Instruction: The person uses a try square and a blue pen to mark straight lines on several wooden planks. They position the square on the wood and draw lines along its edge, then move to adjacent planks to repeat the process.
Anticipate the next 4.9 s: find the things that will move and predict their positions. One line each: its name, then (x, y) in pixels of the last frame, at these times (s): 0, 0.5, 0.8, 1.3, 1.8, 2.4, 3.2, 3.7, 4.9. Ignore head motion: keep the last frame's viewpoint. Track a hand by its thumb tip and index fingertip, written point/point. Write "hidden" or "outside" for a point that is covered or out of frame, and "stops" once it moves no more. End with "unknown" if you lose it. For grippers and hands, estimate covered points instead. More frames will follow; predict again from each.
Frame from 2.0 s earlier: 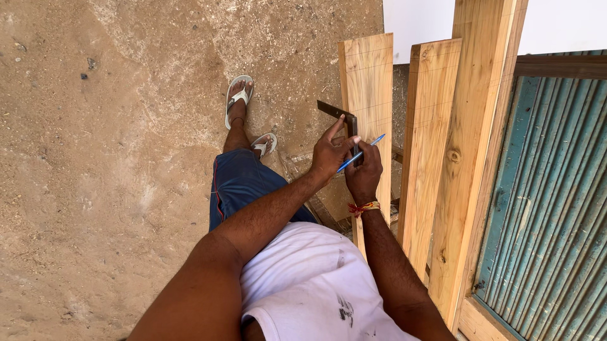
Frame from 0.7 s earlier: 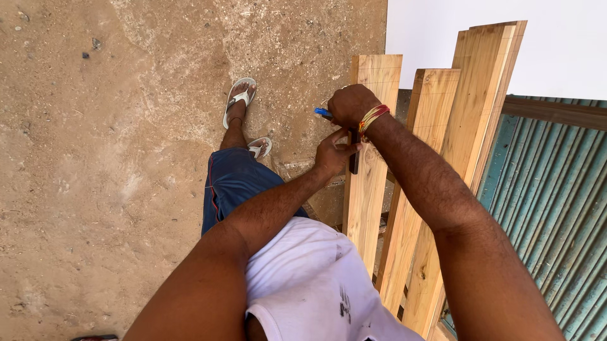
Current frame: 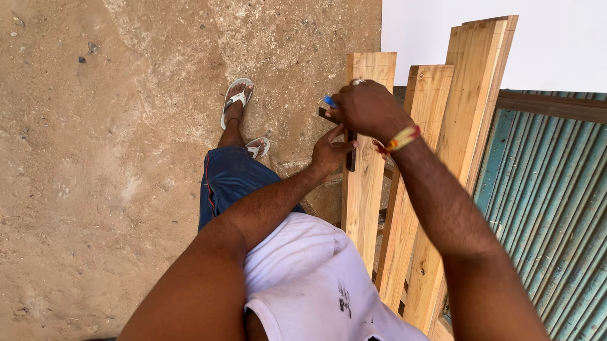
metal try square: (350, 134) (360, 136) (360, 118) (365, 112) (364, 110) (364, 108) (355, 109) (342, 120) (345, 106)
blue pen: (330, 101) (367, 174) (368, 153) (372, 150) (371, 148) (372, 146) (357, 78) (308, 89) (311, 76)
left hand: (358, 144)/(343, 124) (364, 153)/(352, 130) (366, 136)/(351, 116) (370, 130)/(356, 110) (369, 129)/(356, 108) (369, 128)/(357, 107) (363, 125)/(348, 105) (349, 124)/(344, 112) (350, 116)/(342, 101)
right hand: (333, 111)/(344, 112) (352, 168)/(367, 157) (356, 152)/(367, 139) (358, 144)/(370, 133) (357, 142)/(368, 133) (358, 141)/(369, 132) (351, 91)/(358, 93) (325, 97)/(335, 92) (328, 86)/(341, 89)

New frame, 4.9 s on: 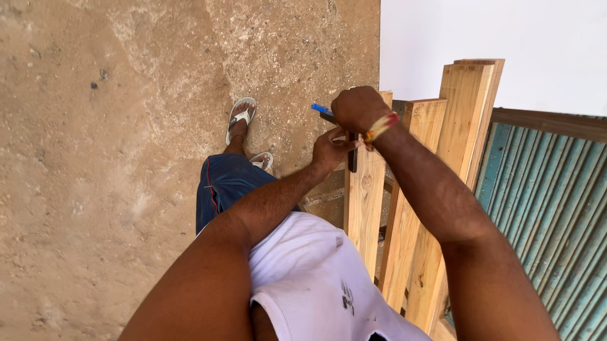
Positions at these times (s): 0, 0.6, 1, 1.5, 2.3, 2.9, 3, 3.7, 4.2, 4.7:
metal try square: (352, 135) (328, 143) (279, 156) (331, 238) outside outside outside (358, 291) (360, 278) (375, 307)
blue pen: (322, 109) (353, 207) (376, 278) outside outside outside outside outside outside outside
left hand: (358, 145)/(350, 131) (331, 164)/(323, 140) (282, 165)/(282, 151) (329, 248)/(333, 231) outside (370, 326)/(371, 311) (362, 330)/(366, 314) (363, 291)/(373, 282) (374, 277)/(383, 266) (383, 306)/(392, 302)
right hand: (337, 118)/(349, 120) (540, 261)/(548, 239) outside outside outside outside outside outside outside outside

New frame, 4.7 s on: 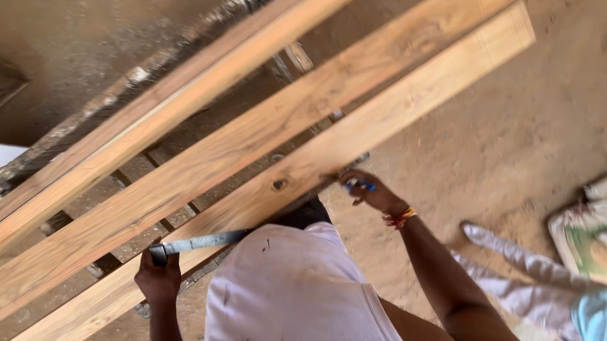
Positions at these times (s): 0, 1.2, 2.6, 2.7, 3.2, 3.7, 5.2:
metal try square: (187, 244) (179, 246) (203, 234) (202, 231) (205, 228) (214, 220) (323, 162)
blue pen: (363, 184) (337, 295) (341, 246) (350, 243) (348, 222) (348, 220) (351, 192)
left hand: (173, 248)/(159, 242) (169, 252)/(162, 252) (193, 239)/(185, 236) (193, 234)/(184, 231) (196, 233)/(186, 229) (204, 224)/(193, 217) (118, 143)/(90, 122)
right hand: (350, 191)/(343, 183) (326, 297)/(326, 291) (333, 245)/(338, 240) (335, 246)/(339, 240) (334, 227)/(340, 214) (337, 218)/(345, 210) (352, 193)/(349, 182)

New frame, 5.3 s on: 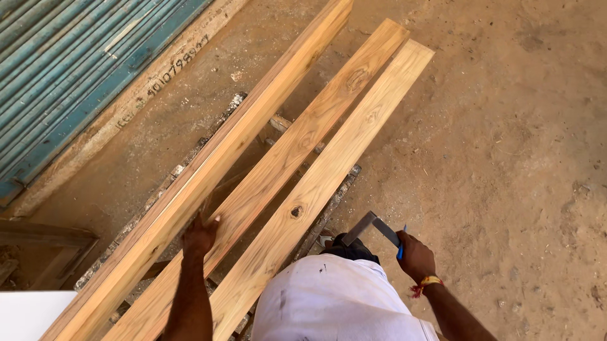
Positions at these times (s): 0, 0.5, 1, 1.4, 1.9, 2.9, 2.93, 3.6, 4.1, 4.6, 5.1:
metal try square: (371, 220) (377, 207) (359, 172) (329, 181) (353, 178) (325, 202) (323, 202) (323, 212) (323, 221) (314, 220) (330, 212)
blue pen: (401, 244) (400, 237) (374, 208) (352, 213) (383, 205) (365, 218) (363, 218) (363, 224) (361, 229) (352, 223) (361, 234)
orange-brown plank with swirled grain: (251, 192) (261, 197) (264, 203) (267, 233) stops
thick plank with dark streaks: (201, 177) (201, 177) (201, 177) (201, 177) (201, 177) (201, 177) (201, 177) (201, 177) (201, 177) (181, 225) (145, 203)
left hand: (217, 218)/(198, 209) (212, 232)/(203, 235) (225, 257)/(197, 240) (270, 302)/(251, 279) (308, 300)/(274, 283) (289, 322)/(259, 302) (286, 324)/(256, 304) (271, 337)/(244, 313) (274, 319)/(241, 296) (196, 262)/(155, 251) (135, 256)/(109, 219)
right hand: (401, 244)/(397, 234) (398, 240)/(396, 231) (365, 210)/(363, 201) (348, 215)/(350, 200) (375, 213)/(374, 204) (358, 229)/(351, 219) (356, 230)/(348, 219) (357, 229)/(351, 223) (358, 234)/(351, 225) (349, 226)/(341, 218) (360, 235)/(355, 225)

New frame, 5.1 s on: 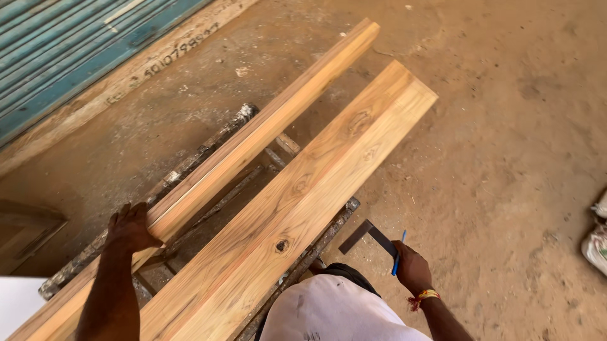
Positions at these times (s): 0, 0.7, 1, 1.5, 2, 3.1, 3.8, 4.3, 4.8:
metal try square: (367, 227) (394, 227) (387, 233) (383, 235) (376, 233) (377, 224) (386, 229) (372, 236) (282, 296)
blue pen: (398, 255) (421, 258) (415, 264) (411, 264) (406, 259) (405, 253) (409, 261) (402, 271) (334, 291)
thick plank with dark streaks: (194, 194) (204, 177) (211, 179) (235, 190) (235, 207) (248, 216) (251, 215) (240, 259) outside
left hand: (165, 244)/(143, 202) (177, 229)/(164, 211) (183, 232)/(169, 211) (209, 238)/(191, 214) (219, 248)/(196, 224) (255, 233)/(228, 182) (235, 251)/(225, 205) (223, 299)/(212, 250) (262, 317)/(279, 306)
right hand: (397, 256)/(393, 245) (421, 260)/(417, 249) (416, 267)/(412, 256) (411, 266)/(408, 254) (407, 262)/(401, 251) (404, 252)/(399, 243) (408, 263)/(405, 252) (396, 272)/(395, 259) (329, 296)/(319, 285)

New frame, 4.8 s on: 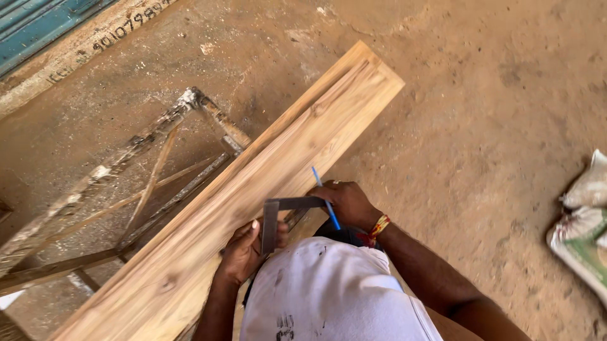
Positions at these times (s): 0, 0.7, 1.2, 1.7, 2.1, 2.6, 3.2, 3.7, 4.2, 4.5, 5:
metal try square: (275, 206) (302, 166) (306, 145) (302, 140) (303, 140) (308, 142) (294, 157) (293, 154) (293, 152) (292, 152) (288, 149)
blue pen: (326, 200) (385, 124) (346, 132) (336, 131) (329, 130) (317, 126) (340, 133) (319, 137) (321, 139) (320, 139) (310, 135)
left hand: (255, 224)/(271, 218) (309, 210)/(310, 193) (321, 185)/(323, 174) (325, 181)/(324, 169) (325, 180)/(323, 168) (329, 182)/(329, 170) (317, 195)/(314, 182) (318, 192)/(314, 181) (318, 191)/(314, 180) (317, 191)/(313, 179) (313, 188)/(310, 177)
right hand: (321, 206)/(312, 194) (373, 129)/(364, 133) (338, 146)/(337, 144) (333, 145)/(330, 143) (328, 142)/(325, 141) (308, 132)/(303, 130) (335, 146)/(331, 145) (321, 152)/(317, 151) (323, 151)/(317, 151) (322, 151)/(317, 151) (313, 146)/(309, 147)

